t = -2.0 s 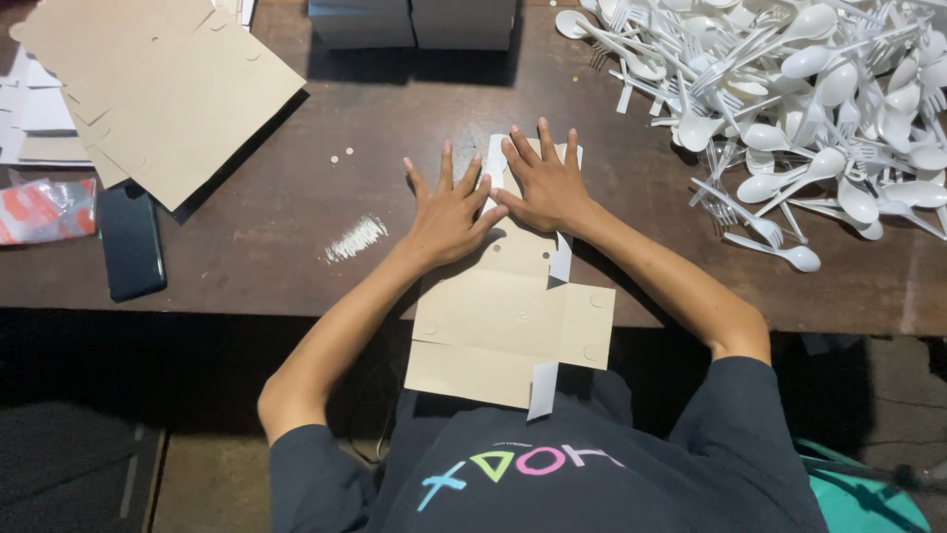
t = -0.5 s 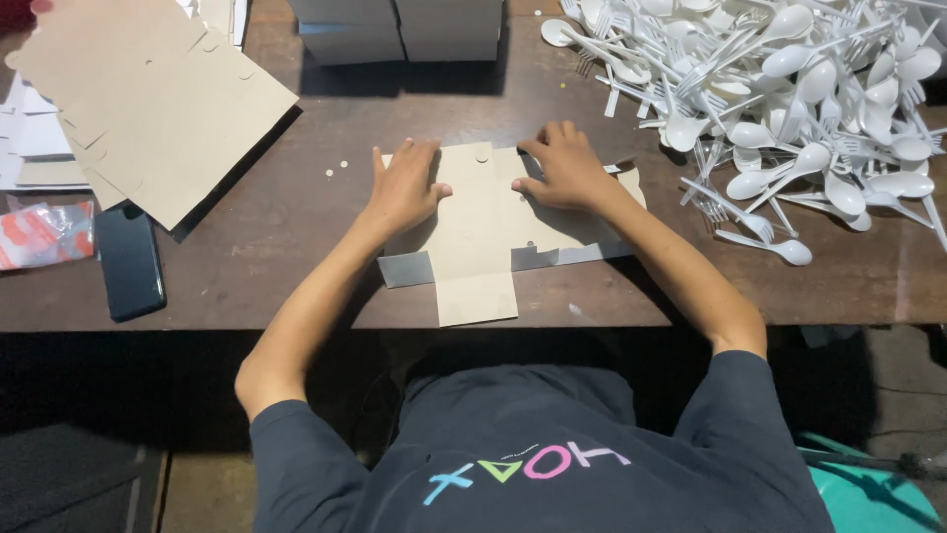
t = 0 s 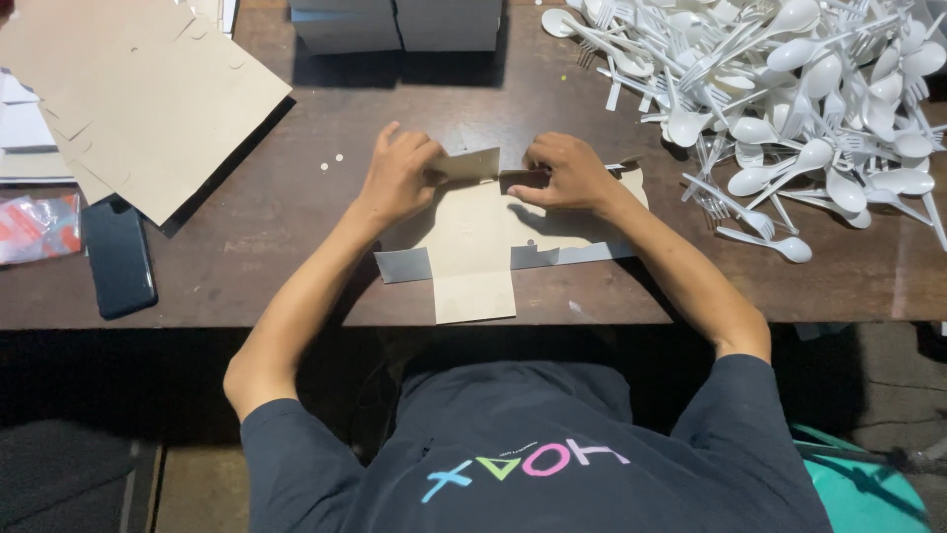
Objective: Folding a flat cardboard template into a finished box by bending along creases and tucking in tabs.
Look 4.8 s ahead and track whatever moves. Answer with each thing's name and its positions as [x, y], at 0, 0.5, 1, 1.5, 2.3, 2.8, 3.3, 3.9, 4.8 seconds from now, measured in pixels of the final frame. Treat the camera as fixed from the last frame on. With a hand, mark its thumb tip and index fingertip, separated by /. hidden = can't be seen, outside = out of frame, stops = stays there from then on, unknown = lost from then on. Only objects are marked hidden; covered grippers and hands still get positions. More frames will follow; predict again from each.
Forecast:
left hand: [443, 178]/[443, 160] [454, 216]/[449, 211] [482, 210]/[488, 188] [448, 211]/[445, 197] [435, 214]/[436, 200] [444, 210]/[440, 197] [488, 207]/[495, 194] [496, 203]/[497, 188] [449, 204]/[460, 190]
right hand: [511, 189]/[530, 170] [515, 189]/[523, 187] [513, 196]/[496, 189] [496, 199]/[502, 190] [477, 223]/[475, 192] [525, 208]/[523, 202] [526, 198]/[512, 187] [552, 188]/[542, 182] [537, 187]/[540, 181]

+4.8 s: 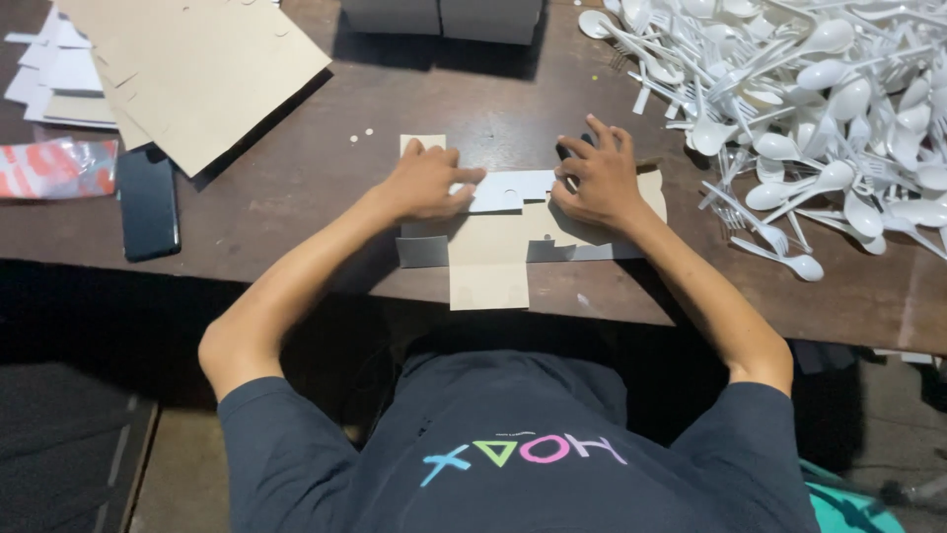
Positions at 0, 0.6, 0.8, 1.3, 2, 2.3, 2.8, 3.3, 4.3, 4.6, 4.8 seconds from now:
left hand: [470, 188]/[482, 177] [415, 176]/[398, 146] [410, 186]/[404, 176] [412, 201]/[417, 187] [385, 206]/[392, 189] [414, 202]/[406, 184] [416, 201]/[406, 187] [414, 200]/[401, 180] [438, 161]/[478, 136] [471, 196]/[476, 141] [463, 193]/[481, 143]
right hand: [558, 182]/[561, 177] [526, 173]/[527, 161] [484, 145]/[482, 145] [440, 203]/[439, 190] [439, 201]/[439, 185] [434, 202]/[422, 187] [446, 202]/[450, 186] [475, 195]/[475, 158] [545, 155]/[541, 120] [535, 157]/[532, 126] [531, 158]/[528, 124]

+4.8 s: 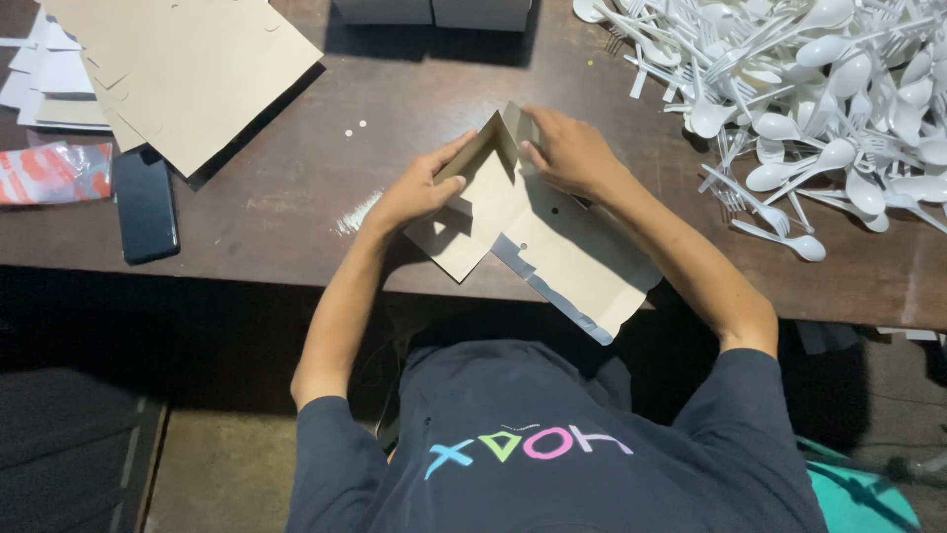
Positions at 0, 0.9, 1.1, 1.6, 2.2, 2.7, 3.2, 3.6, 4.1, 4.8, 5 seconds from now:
cardboard box template: [530, 222] [527, 226] [528, 229] [526, 234] [525, 225] [507, 216] [498, 214] stops
left hand: [459, 182]/[476, 130] [527, 96]/[532, 80] [550, 101]/[536, 65] [561, 133]/[540, 136] [535, 119]/[533, 129] [540, 109]/[537, 115] [544, 115]/[541, 125] [546, 118]/[543, 124] [550, 120]/[548, 127] [559, 134]/[561, 128] [561, 158]/[568, 146]
right hand: [527, 144]/[523, 109] [580, 156]/[589, 108] [582, 162]/[579, 123] [568, 129]/[571, 99] [580, 105]/[568, 90] [566, 103]/[572, 91] [569, 106]/[583, 97] [564, 110]/[577, 98] [574, 102]/[581, 92] [564, 109]/[572, 99] [557, 123]/[564, 109]

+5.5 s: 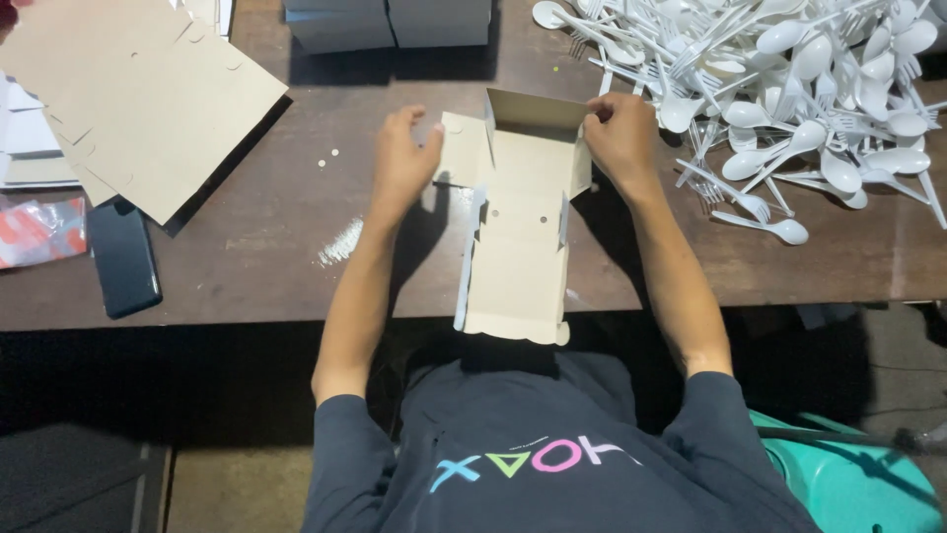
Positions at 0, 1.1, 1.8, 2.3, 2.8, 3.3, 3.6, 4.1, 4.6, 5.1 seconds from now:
cardboard box template: [522, 216] [536, 233] [531, 218] [533, 220] [530, 225] [525, 235] [528, 243] [509, 231] [514, 232] [526, 251]
left hand: [437, 127]/[424, 109] [466, 139]/[460, 141] [461, 131]/[466, 135] [461, 134]/[467, 138] [473, 135]/[475, 139] [479, 137]/[467, 146] [469, 142]/[452, 125] [446, 134]/[442, 134] [438, 145]/[435, 123] [474, 130]/[480, 102]
right hand: [596, 121]/[584, 109] [489, 140]/[489, 130] [479, 139]/[476, 119] [494, 131]/[480, 118] [487, 131]/[479, 126] [485, 137]/[484, 140] [481, 147]/[490, 147] [534, 107]/[537, 104] [539, 147]/[553, 127] [547, 158]/[539, 145]

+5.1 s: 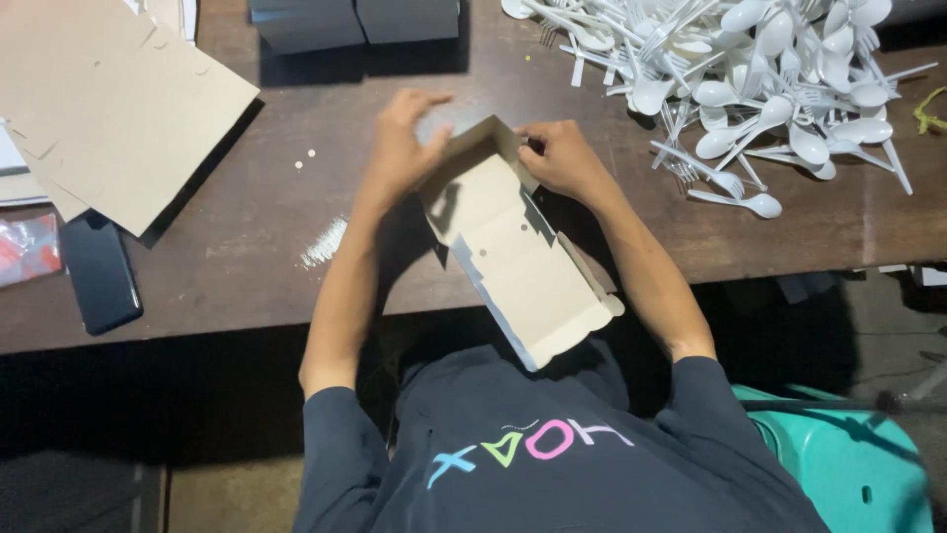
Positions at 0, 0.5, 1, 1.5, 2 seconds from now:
cardboard box template: [509, 241] [509, 225] [444, 159] [473, 173] [474, 174]
left hand: [448, 124]/[452, 96] [445, 154]/[459, 139] [346, 177]/[344, 174] [425, 218]/[421, 228] [441, 215]/[427, 166]
right hand: [523, 148]/[514, 135] [515, 177]/[523, 155] [539, 132]/[564, 108] [501, 151]/[508, 148] [513, 200]/[508, 156]

